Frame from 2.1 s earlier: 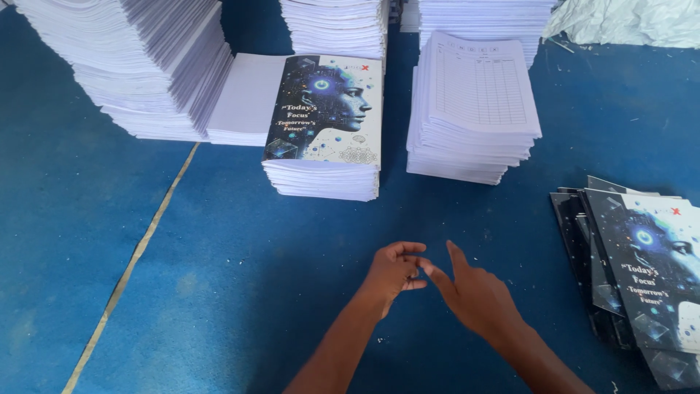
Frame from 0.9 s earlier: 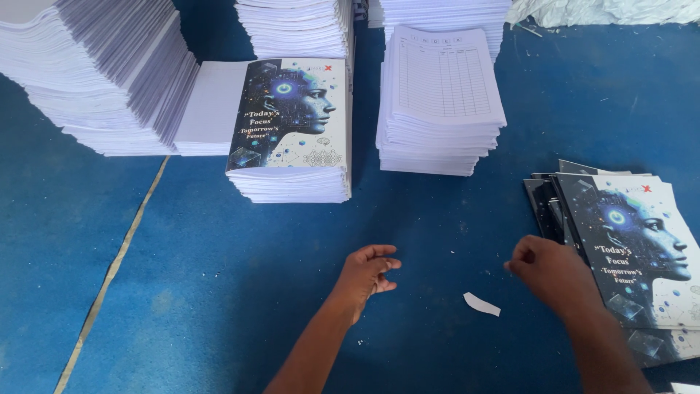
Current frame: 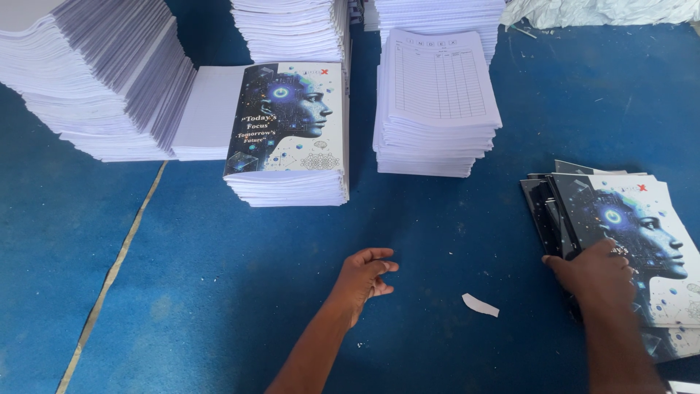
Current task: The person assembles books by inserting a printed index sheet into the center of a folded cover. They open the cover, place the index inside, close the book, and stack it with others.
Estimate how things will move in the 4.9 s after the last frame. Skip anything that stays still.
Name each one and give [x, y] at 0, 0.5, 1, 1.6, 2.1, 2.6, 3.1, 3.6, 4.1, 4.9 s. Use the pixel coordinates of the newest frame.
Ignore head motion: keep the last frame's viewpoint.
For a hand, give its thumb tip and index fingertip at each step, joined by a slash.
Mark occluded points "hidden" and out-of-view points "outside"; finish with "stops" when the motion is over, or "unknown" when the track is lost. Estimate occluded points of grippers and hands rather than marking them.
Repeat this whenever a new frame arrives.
folded book cover with blue face print: [631, 248] [618, 251] [591, 253] [514, 253] [477, 257] [471, 264] [470, 265] [473, 265] stops
left hand: [387, 265]/[391, 254] [389, 267]/[392, 256] [390, 268]/[394, 258] [405, 274]/[409, 268] [418, 265]/[426, 274] [424, 286]/[412, 276] [428, 294]/[410, 272] [427, 294]/[415, 275] [428, 302]/[419, 281] [428, 307]/[413, 284]
right hand: [544, 261]/[613, 249] [556, 270]/[585, 262] [534, 252]/[551, 256] [463, 266]/[477, 266] [435, 275]/[446, 276] [440, 270]/[451, 264] [466, 271]/[484, 263] [487, 267]/[518, 268] [489, 265]/[523, 266] [494, 257]/[529, 259]

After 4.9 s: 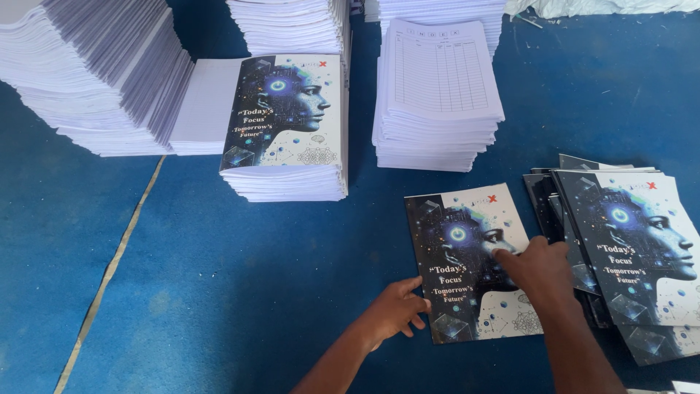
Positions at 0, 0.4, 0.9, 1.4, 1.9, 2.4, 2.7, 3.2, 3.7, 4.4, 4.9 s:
folded book cover with blue face print: [477, 262] [483, 258] [482, 253] [457, 258] [425, 267] [423, 267] [425, 272] [422, 275] [418, 272] [404, 276] [402, 277]
left hand: [428, 303]/[414, 280] [428, 302]/[414, 281] [418, 281]/[414, 271] [411, 252]/[411, 254] [358, 204]/[381, 211] [357, 223]/[360, 206] [349, 232]/[352, 222] [332, 249]/[316, 242] [327, 263]/[293, 234] [327, 270]/[319, 241] [359, 280]/[360, 255]
right hand: [495, 253]/[531, 255] [515, 244]/[537, 245] [512, 227]/[516, 236] [474, 230]/[463, 240] [416, 260]/[441, 241] [414, 273]/[447, 241] [410, 279]/[449, 246] [410, 288]/[447, 245] [408, 291]/[445, 245] [397, 300]/[432, 252] [395, 301]/[431, 256]

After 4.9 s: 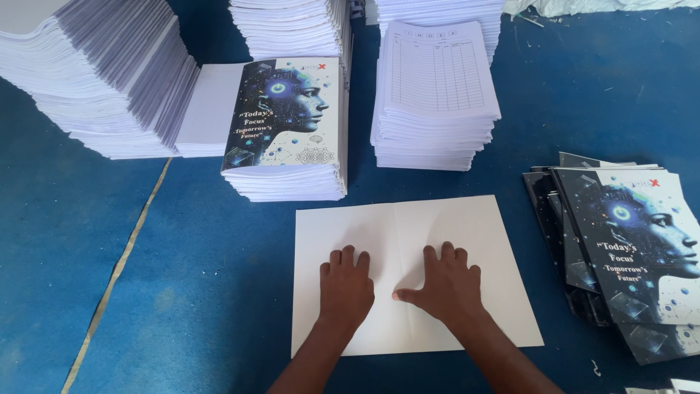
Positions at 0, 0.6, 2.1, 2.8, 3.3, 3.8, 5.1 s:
white printed index sheet bundle: [441, 68] [441, 68] [446, 69] [445, 70] [454, 92] [441, 157] [464, 236]
left hand: [361, 279]/[362, 255] [392, 166]/[388, 166] [404, 77]/[391, 78] [401, 106]/[397, 96] [398, 158]/[401, 144] [391, 217]/[394, 201] [414, 289]/[407, 274]
right hand: [396, 300]/[432, 255] [394, 301]/[430, 256] [389, 305]/[426, 257] [388, 303]/[426, 256] [392, 295]/[427, 256] [442, 236]/[450, 228] [489, 237]/[489, 227]

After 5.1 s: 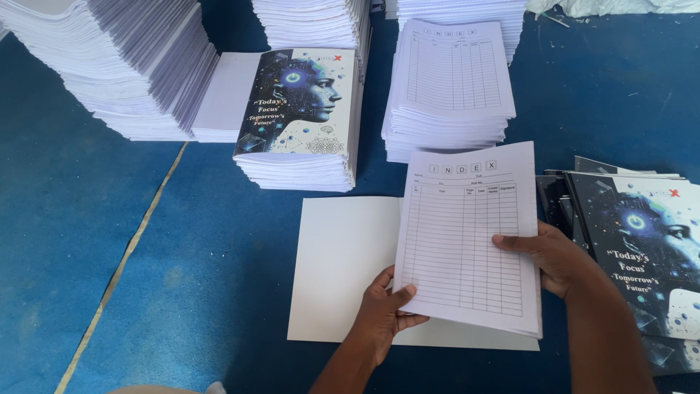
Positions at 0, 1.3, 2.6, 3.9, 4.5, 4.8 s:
folded book cover with blue face print: [404, 268] [407, 267] [406, 270] [394, 261] [420, 247] [421, 246]
white printed index sheet bundle: [469, 235] [470, 258] [468, 262] [453, 263] [450, 261] [458, 260]
left hand: [416, 285]/[410, 271] [308, 261]/[279, 249] [354, 229]/[375, 250] [366, 248]/[387, 251] stops
right hand: [496, 239]/[497, 229] [493, 256]/[495, 247] [491, 259]/[491, 246] [473, 257]/[477, 249] [460, 256]/[461, 246] [458, 256]/[459, 247]

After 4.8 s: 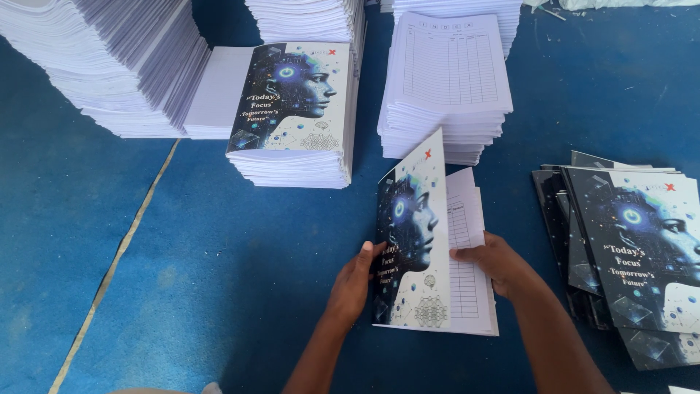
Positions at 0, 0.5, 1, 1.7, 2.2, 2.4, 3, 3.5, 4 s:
folded book cover with blue face print: [418, 243] [433, 248] [439, 252] [437, 255] [436, 256] [435, 256] [439, 254] [441, 252] [433, 240]
left hand: [367, 241]/[382, 244] [375, 278]/[392, 247] [381, 276]/[397, 249] [384, 275]/[397, 253] [385, 276]/[371, 253] [386, 275]/[369, 252] [402, 261]/[408, 270] [404, 263]/[410, 259] [396, 250]/[404, 244]
right hand: [455, 251]/[456, 243] [464, 244]/[457, 241] [502, 213]/[480, 232] [466, 250]/[474, 244] [466, 252]/[488, 234] [464, 252]/[491, 230] [466, 250]/[494, 229] [464, 248]/[494, 226] [462, 240]/[488, 225]

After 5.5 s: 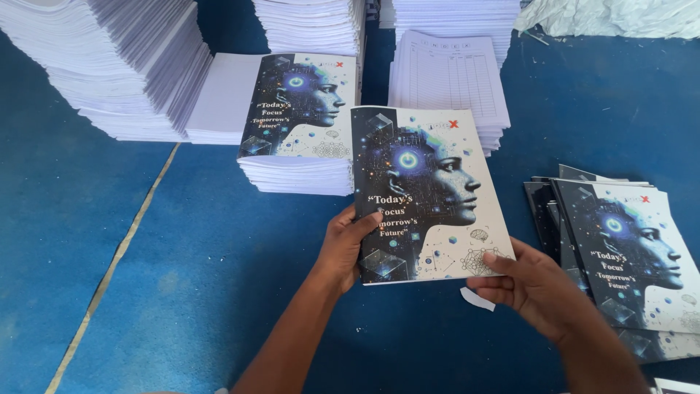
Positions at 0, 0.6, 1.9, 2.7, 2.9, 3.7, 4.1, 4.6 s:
folded book cover with blue face print: [428, 193] [433, 171] [306, 84] [305, 103] stops
left hand: [380, 216]/[387, 210] [345, 201]/[385, 208] [410, 268]/[416, 243] [412, 269]/[418, 248] [414, 267]/[416, 246] [406, 263]/[407, 246] [404, 246]/[401, 233] [406, 255]/[406, 237]
right hand: [490, 253]/[480, 245] [495, 244]/[483, 232] [351, 134]/[350, 129] [340, 140]/[343, 137] [343, 147]/[360, 142] [343, 148]/[382, 135] [370, 177]/[407, 161] [416, 251]/[432, 235]

